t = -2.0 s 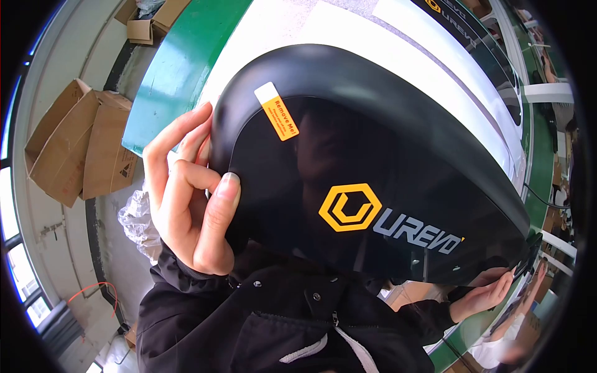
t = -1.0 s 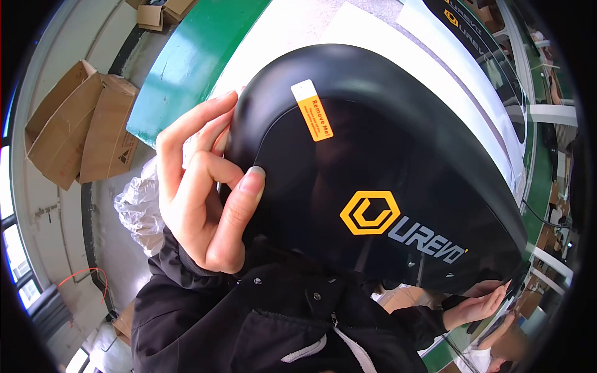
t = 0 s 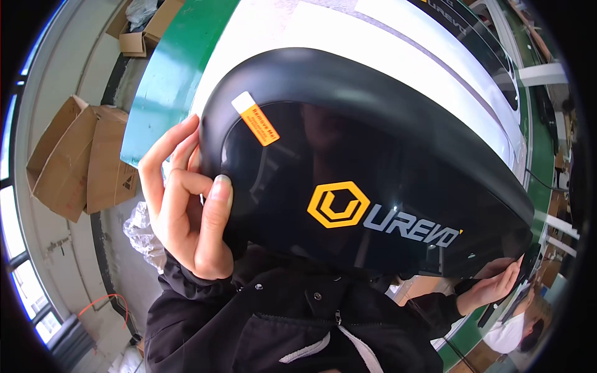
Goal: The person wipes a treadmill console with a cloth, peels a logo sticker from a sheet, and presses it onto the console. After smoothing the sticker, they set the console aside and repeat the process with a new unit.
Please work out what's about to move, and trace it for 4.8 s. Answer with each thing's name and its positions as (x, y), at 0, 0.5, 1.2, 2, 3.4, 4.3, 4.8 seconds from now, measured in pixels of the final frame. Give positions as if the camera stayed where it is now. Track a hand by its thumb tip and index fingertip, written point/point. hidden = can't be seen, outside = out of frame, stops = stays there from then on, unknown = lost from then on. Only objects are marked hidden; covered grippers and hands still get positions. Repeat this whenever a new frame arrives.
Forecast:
black treadmill console: (368, 168) (395, 187) (477, 215) (471, 194) (460, 199) (435, 203) (413, 195)
black UREVO logo sticker: (396, 200) (401, 216) (471, 231) (468, 200) (458, 201) (437, 205) (420, 200)
left hand: (213, 181)/(212, 200) (209, 179)/(213, 194) (213, 171)/(221, 184) (230, 131)/(235, 106) (234, 132)/(238, 105) (249, 139)/(237, 167) (246, 145)/(233, 161)
right hand: (511, 268)/(516, 257) (511, 266)/(517, 252) (515, 256)/(509, 258) (510, 231)/(506, 240) (481, 257)/(509, 234) (448, 233)/(505, 180) (328, 226)/(411, 132)

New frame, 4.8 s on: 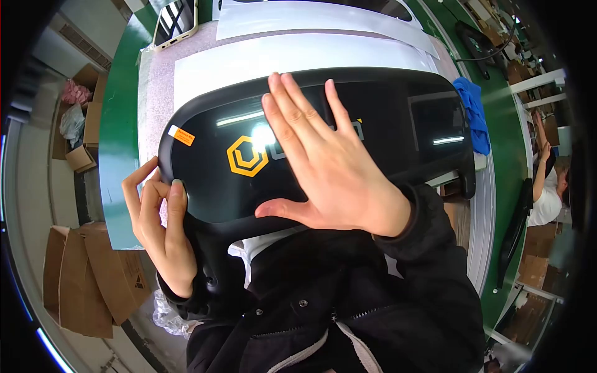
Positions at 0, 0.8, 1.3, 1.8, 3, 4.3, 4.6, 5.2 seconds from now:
black treadmill console: (317, 145) (319, 144) (315, 143) (314, 134) (353, 18) (542, 236) (542, 256) (542, 256)
black treadmill console: (515, 227) (515, 227) (515, 227) (515, 227) (515, 227) (515, 227) (515, 227) (531, 294)
black UREVO logo sticker: (326, 145) (336, 139) (327, 141) (322, 128) outside (544, 220) (545, 246) (545, 246)
left hand: (174, 184)/(176, 200) (176, 187)/(172, 199) (129, 203)/(154, 187) (149, 207)/(145, 179) unknown
right hand: (261, 209)/(278, 101) (234, 192)/(229, 102) (145, 195)/(143, 139) (242, 253)/(211, 243) unknown

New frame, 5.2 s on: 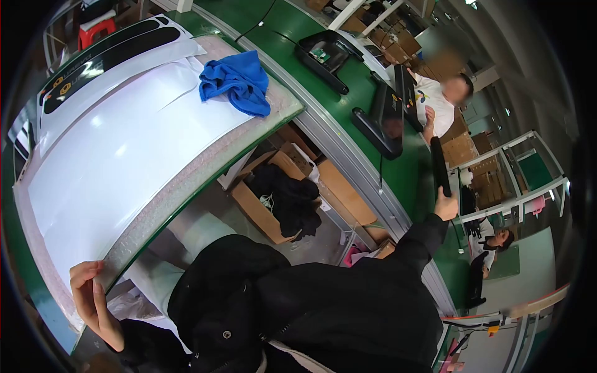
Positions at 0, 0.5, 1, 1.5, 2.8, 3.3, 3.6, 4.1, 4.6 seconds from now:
black treadmill console: (440, 170) (435, 81) (79, 173) (129, 166) (127, 155) (112, 165) (97, 176) (123, 162) (110, 160)
blue cloth: (236, 82) (236, 82) (241, 79) (246, 76) (76, 174) (187, 89) (210, 95) (56, 208) (253, 87)
left hand: (96, 283)/(95, 271) (85, 284)/(70, 262) unknown
right hand: (441, 187)/(452, 193) (498, 183)/(499, 176) (306, 3)/(286, 3) (222, 58)/(230, 48) (46, 243)/(40, 195) (157, 92)/(177, 70) (188, 79)/(220, 68) (50, 287)/(23, 230) (255, 74)/(262, 52)

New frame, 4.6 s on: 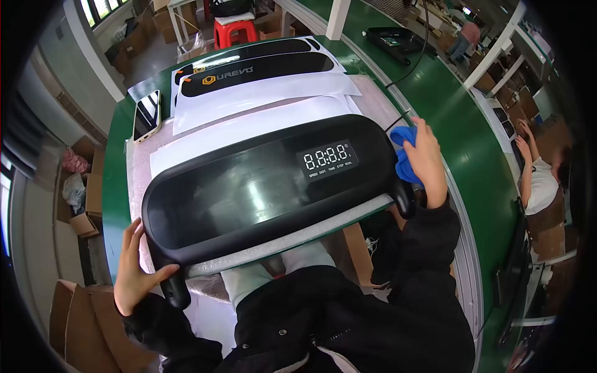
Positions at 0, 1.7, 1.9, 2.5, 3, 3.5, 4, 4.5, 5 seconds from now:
black treadmill console: (269, 186) (175, 301) stops
black UREVO logo sticker: (258, 70) hidden hidden hidden hidden (246, 78) (224, 156) (263, 174) (264, 183)

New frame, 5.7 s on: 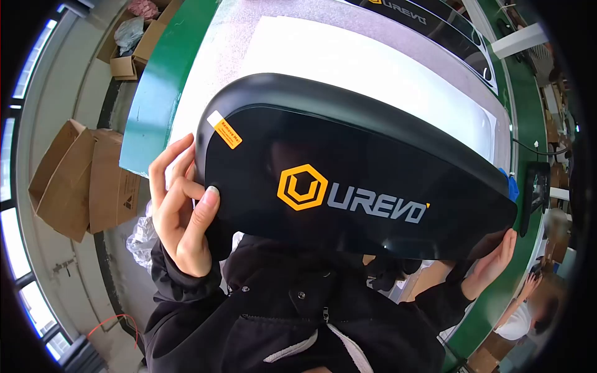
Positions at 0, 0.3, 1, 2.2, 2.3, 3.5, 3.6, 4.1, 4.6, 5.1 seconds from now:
black treadmill console: (350, 168) (331, 162) (319, 157) (319, 158) (318, 157) (301, 157) (300, 157) (294, 156) (290, 159) (311, 158)

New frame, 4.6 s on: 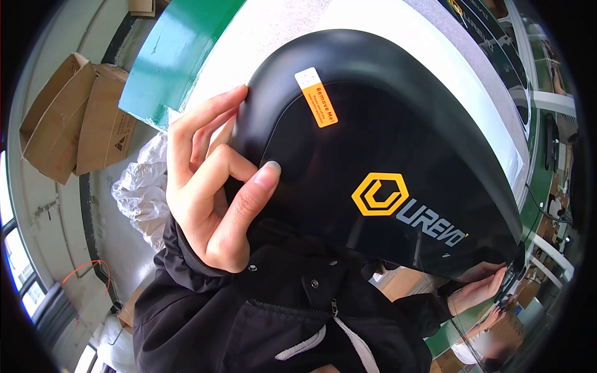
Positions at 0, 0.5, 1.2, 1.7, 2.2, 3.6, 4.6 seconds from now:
black treadmill console: (392, 160) (388, 161) (416, 187) (451, 205) (478, 219) (461, 212) (454, 206)
black UREVO logo sticker: (415, 196) (410, 197) (417, 216) (444, 227) (471, 232) (460, 212) (452, 206)
left hand: (270, 173)/(251, 184) (267, 170)/(252, 187) (264, 166)/(262, 182) (255, 164)/(257, 175) (237, 144)/(255, 114) (236, 108)/(250, 75) (226, 98)/(233, 69)
right hand: (505, 272)/(506, 262) (503, 273)/(504, 263) (503, 269)/(508, 255) (503, 266)/(502, 260) (504, 261)/(498, 262) (503, 243)/(502, 248) (477, 264)/(496, 256)

